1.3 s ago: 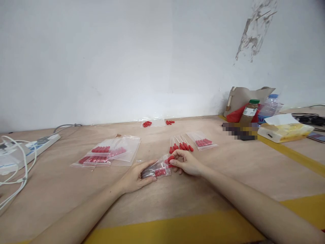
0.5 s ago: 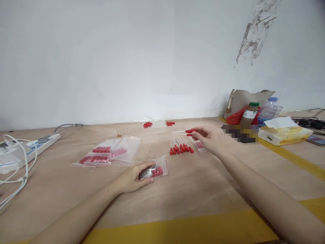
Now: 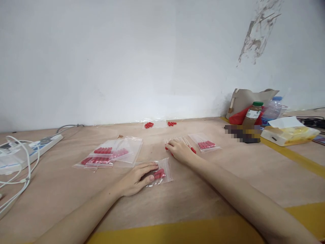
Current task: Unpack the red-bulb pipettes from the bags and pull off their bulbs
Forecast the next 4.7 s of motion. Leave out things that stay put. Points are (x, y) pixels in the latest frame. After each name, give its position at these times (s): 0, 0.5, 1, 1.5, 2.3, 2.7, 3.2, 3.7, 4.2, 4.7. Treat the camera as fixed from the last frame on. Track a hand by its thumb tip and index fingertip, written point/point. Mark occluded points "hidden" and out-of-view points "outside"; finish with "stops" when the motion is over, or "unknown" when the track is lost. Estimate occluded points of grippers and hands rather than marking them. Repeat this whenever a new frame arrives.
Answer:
clear zip bag: (156, 174) (156, 174) (156, 174) (156, 173) (159, 172) (157, 174) (153, 176) (150, 177) (127, 152) (128, 150)
bunch of red-bulb pipettes: (156, 175) (156, 175) (156, 175) (158, 175) (172, 167) (194, 137) (174, 147) (171, 148) hidden hidden
pile of red-bulb pipettes: (187, 145) (187, 145) (187, 145) (187, 145) (187, 145) (187, 145) (180, 147) stops
left hand: (155, 177)/(161, 167) (154, 177)/(161, 168) (154, 176)/(161, 168) (156, 178)/(162, 166) (157, 180)/(162, 164) (158, 179)/(162, 166) (151, 165)/(155, 160) (147, 168)/(144, 165) (127, 150)/(125, 146) (137, 158)/(138, 151)
right hand: (170, 149)/(167, 149) (166, 153)/(167, 153) (170, 153)/(168, 152) (172, 171)/(171, 171) (176, 168)/(176, 163) (198, 136)/(197, 134) (176, 146)/(171, 145) (171, 151)/(169, 149) (197, 139)/(197, 140) (206, 144)/(213, 144)

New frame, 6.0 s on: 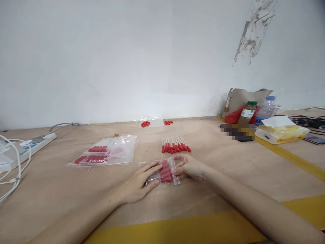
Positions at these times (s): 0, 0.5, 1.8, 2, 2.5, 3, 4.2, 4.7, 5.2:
clear zip bag: (160, 172) (159, 172) (153, 178) (153, 177) (153, 175) (156, 172) (156, 171) (155, 174) (153, 174)
bunch of red-bulb pipettes: hidden hidden hidden hidden hidden (159, 167) (172, 162) (188, 131) (171, 142)
left hand: (157, 182)/(164, 166) (158, 168)/(165, 161) (164, 164)/(164, 168) (164, 165)/(162, 170) (158, 162)/(163, 157) (155, 181)/(157, 160) (152, 181)/(157, 166) (151, 183)/(157, 168) (163, 152)/(162, 142)
right hand: (171, 173)/(172, 160) (164, 170)/(173, 158) (169, 166)/(171, 169) (168, 166)/(171, 170) (168, 163)/(165, 167) (163, 173)/(164, 166) (178, 159)/(179, 156) (192, 132)/(193, 130) (174, 141)/(170, 140)

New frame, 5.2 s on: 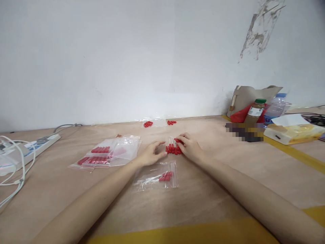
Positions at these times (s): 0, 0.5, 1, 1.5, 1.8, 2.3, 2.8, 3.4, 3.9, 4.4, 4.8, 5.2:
bunch of red-bulb pipettes: (162, 178) (162, 178) (162, 178) (162, 178) (162, 178) (162, 178) (162, 178) (161, 175) (167, 175) (183, 156) (203, 129) (194, 142)
left hand: (167, 153)/(166, 142) (173, 155)/(172, 140) (171, 149)/(172, 143) (171, 152)/(168, 140) (170, 151)/(171, 146) (170, 150)/(171, 147) (169, 148)/(165, 140) (154, 183)/(163, 167) (157, 185)/(163, 165) (157, 196)/(165, 175) (158, 199)/(166, 176) unknown
right hand: (179, 141)/(174, 141) (180, 139)/(176, 137) (184, 144)/(179, 142) (182, 147)/(181, 147) (183, 148)/(181, 148) (180, 151)/(177, 146) (181, 149)/(178, 145) (172, 174)/(171, 173) (170, 179)/(172, 174) (188, 152)/(185, 151) (206, 132)/(204, 127) (194, 145)/(191, 141)

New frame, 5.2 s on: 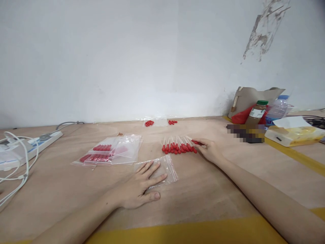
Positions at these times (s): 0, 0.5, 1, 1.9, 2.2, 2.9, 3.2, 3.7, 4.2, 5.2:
clear zip bag: (157, 172) (157, 173) (155, 176) (127, 146) (130, 150) (130, 150) (130, 150) (131, 147) (130, 145) (130, 145)
clear zip bag: (107, 145) (107, 145) (107, 145) (107, 145) (103, 148) (104, 134) (160, 171) (165, 178) (158, 185) (161, 184)
right hand: (194, 145)/(191, 140) (195, 143)/(192, 145) (200, 138)/(196, 140) (199, 138)/(199, 143) (199, 139)/(198, 143) (200, 139)/(199, 140) (184, 153)/(187, 158) (176, 181)/(176, 168) (172, 162)/(166, 159) (174, 176)/(185, 180)

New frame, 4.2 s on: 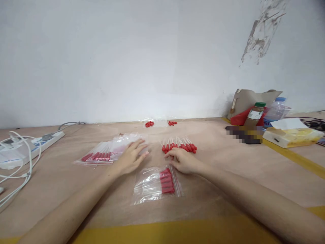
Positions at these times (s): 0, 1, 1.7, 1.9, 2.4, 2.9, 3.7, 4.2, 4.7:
clear zip bag: (157, 184) (161, 183) (160, 180) (160, 181) (159, 184) (158, 179) (162, 174) stops
bunch of red-bulb pipettes: hidden hidden hidden hidden hidden hidden (167, 169) (169, 171) (177, 164)
left hand: (148, 154)/(150, 147) (173, 166)/(181, 168) (169, 164)/(173, 169) (170, 165)/(173, 170) (173, 171)/(170, 174) (166, 161)/(174, 164) (162, 187)/(166, 161) (159, 183)/(165, 171) (158, 183)/(163, 169)
right hand: (171, 162)/(166, 159) (174, 175)/(184, 179) (182, 171)/(178, 172) (180, 170)/(176, 170) (178, 171)/(180, 176) (179, 171)/(175, 171) (171, 176)/(169, 169) (172, 176)/(174, 171) (183, 160)/(180, 158)

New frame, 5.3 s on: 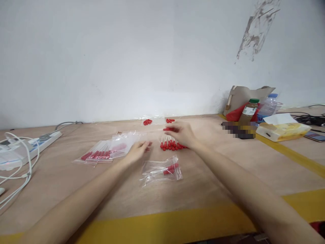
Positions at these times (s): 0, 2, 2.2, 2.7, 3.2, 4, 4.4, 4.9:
bunch of red-bulb pipettes: (165, 129) (158, 145) (158, 145) (158, 145) (158, 145) hidden hidden hidden
bunch of red-bulb pipettes: (167, 171) (166, 170) (166, 170) (175, 165) (197, 144) (158, 151) (149, 145) (150, 145)
left hand: (152, 142)/(153, 145) (160, 179)/(165, 163) (159, 182)/(164, 163) (159, 180)/(165, 163) (157, 182)/(163, 165) (162, 144)/(162, 149) (158, 141)/(154, 142) (159, 145)/(152, 142)
right hand: (165, 132)/(165, 130) (173, 174)/(168, 165) (171, 179)/(168, 169) (178, 169)/(175, 165) (199, 141)/(199, 141) (175, 166)/(169, 160) (181, 158)/(177, 156) (181, 161)/(176, 160)

